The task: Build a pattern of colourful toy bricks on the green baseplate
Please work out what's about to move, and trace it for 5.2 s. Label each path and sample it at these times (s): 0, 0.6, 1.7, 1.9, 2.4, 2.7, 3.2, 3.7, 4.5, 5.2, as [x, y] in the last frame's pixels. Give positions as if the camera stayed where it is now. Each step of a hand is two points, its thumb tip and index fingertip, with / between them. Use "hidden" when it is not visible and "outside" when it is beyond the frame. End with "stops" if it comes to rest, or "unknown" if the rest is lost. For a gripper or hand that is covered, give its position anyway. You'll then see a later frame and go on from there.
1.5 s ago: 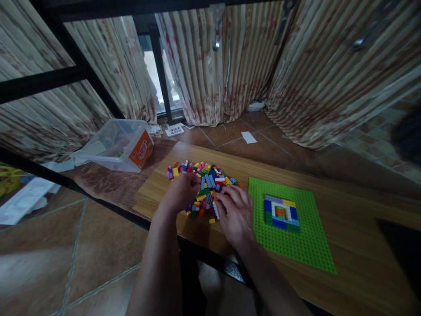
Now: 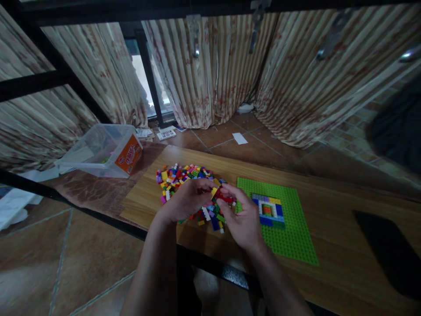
small yellow brick: [214, 191] [232, 196] [228, 200] [228, 201] hidden hidden hidden hidden hidden hidden
left hand: [216, 198]/[221, 195] [231, 197]/[233, 199] [231, 198]/[231, 200] [232, 199]/[233, 200] [222, 191]/[223, 194] [210, 185]/[213, 186] [206, 186]/[210, 188] [199, 183]/[203, 183] [204, 184]/[208, 182] [212, 197]/[220, 200]
right hand: [221, 200]/[221, 187] [233, 203]/[228, 190] [227, 205]/[229, 192] [226, 204]/[229, 192] [232, 202]/[232, 195] [234, 206]/[231, 203] [224, 216]/[220, 217] [236, 210]/[231, 210] [225, 217]/[221, 209] [231, 208]/[225, 202]

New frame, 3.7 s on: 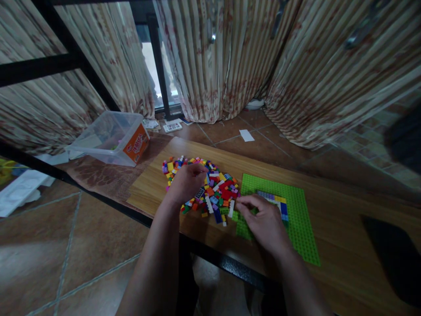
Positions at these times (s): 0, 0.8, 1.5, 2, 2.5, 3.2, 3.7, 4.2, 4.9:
left hand: [205, 175]/[209, 175] [210, 176]/[213, 175] [217, 190]/[224, 194] [185, 181]/[190, 178] [174, 191]/[168, 192] [168, 183]/[167, 188] [169, 188]/[178, 185] [175, 188]/[182, 183] [181, 185]/[183, 183]
right hand: [240, 204]/[235, 204] [228, 210]/[224, 203] [234, 202]/[228, 196] [235, 201]/[231, 197] [234, 201]/[229, 199] stops

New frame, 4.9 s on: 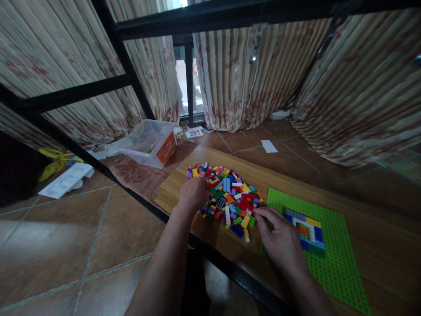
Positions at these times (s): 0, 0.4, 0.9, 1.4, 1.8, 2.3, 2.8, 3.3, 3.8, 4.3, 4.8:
small lime green brick: hidden hidden [287, 211] [317, 223] hidden hidden hidden hidden hidden hidden hidden
left hand: [205, 191]/[206, 189] [204, 187]/[204, 185] [291, 215]/[286, 209] [321, 226]/[312, 219] [296, 223]/[302, 221] [292, 222]/[303, 224] [292, 222]/[304, 225] [293, 223]/[303, 224] [299, 226]/[308, 232] [310, 223]/[316, 226] [316, 224]/[314, 236]
right hand: [258, 215]/[251, 212] [261, 214]/[253, 211] [290, 220]/[284, 209] [324, 229]/[319, 225] [333, 235]/[325, 227] [316, 233]/[306, 226] [312, 230]/[302, 228] [324, 230]/[312, 226] [324, 231]/[312, 226] [317, 232]/[310, 223] [311, 231]/[306, 223]

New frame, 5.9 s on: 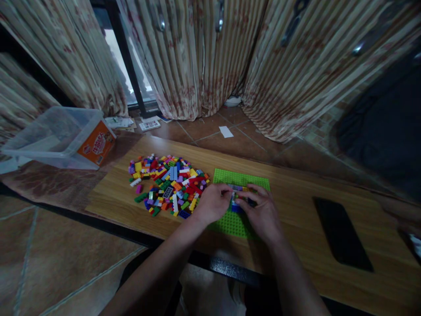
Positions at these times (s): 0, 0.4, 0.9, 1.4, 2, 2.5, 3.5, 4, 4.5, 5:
right hand: [237, 198]/[236, 195] [237, 198]/[237, 194] [254, 195]/[251, 195] [248, 197]/[247, 198] [248, 196]/[247, 198] [248, 196]/[247, 198] [240, 196]/[245, 196] stops

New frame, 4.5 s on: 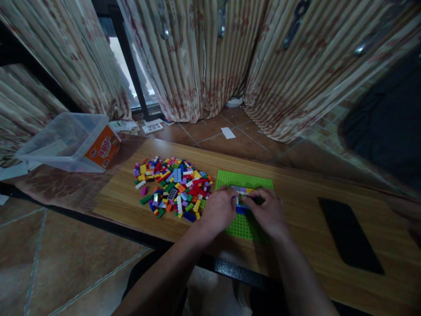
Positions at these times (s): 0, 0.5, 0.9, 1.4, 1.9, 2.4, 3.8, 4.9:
left hand: [234, 198]/[238, 200] [234, 198]/[238, 200] [234, 199]/[239, 200] [236, 204]/[238, 197] [233, 195]/[239, 191] [237, 199]/[243, 197] [176, 158]/[176, 157] [176, 159]/[175, 158]
right hand: [244, 197]/[248, 198] [242, 198]/[247, 198] [247, 195]/[249, 198] [252, 195]/[252, 198] [270, 189]/[269, 190] [269, 189]/[269, 189] [195, 226]/[198, 221] [207, 197]/[205, 196]

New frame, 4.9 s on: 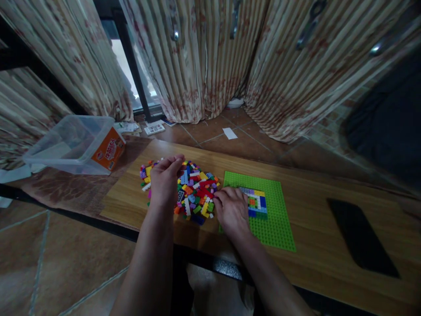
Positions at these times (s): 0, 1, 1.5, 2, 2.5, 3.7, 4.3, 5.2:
left hand: [185, 160]/[183, 159] [194, 160]/[192, 160] [195, 160]/[193, 161] [195, 161]/[192, 161] [195, 161]/[192, 160] [195, 161]/[193, 161] [188, 162]/[187, 163] [127, 176]/[128, 169]
right hand: [215, 199]/[212, 198] [258, 198]/[255, 196] [258, 198]/[256, 196] [258, 197]/[257, 197] [260, 198]/[256, 198] [259, 196]/[257, 197] [265, 193]/[262, 193] [259, 190]/[258, 191]

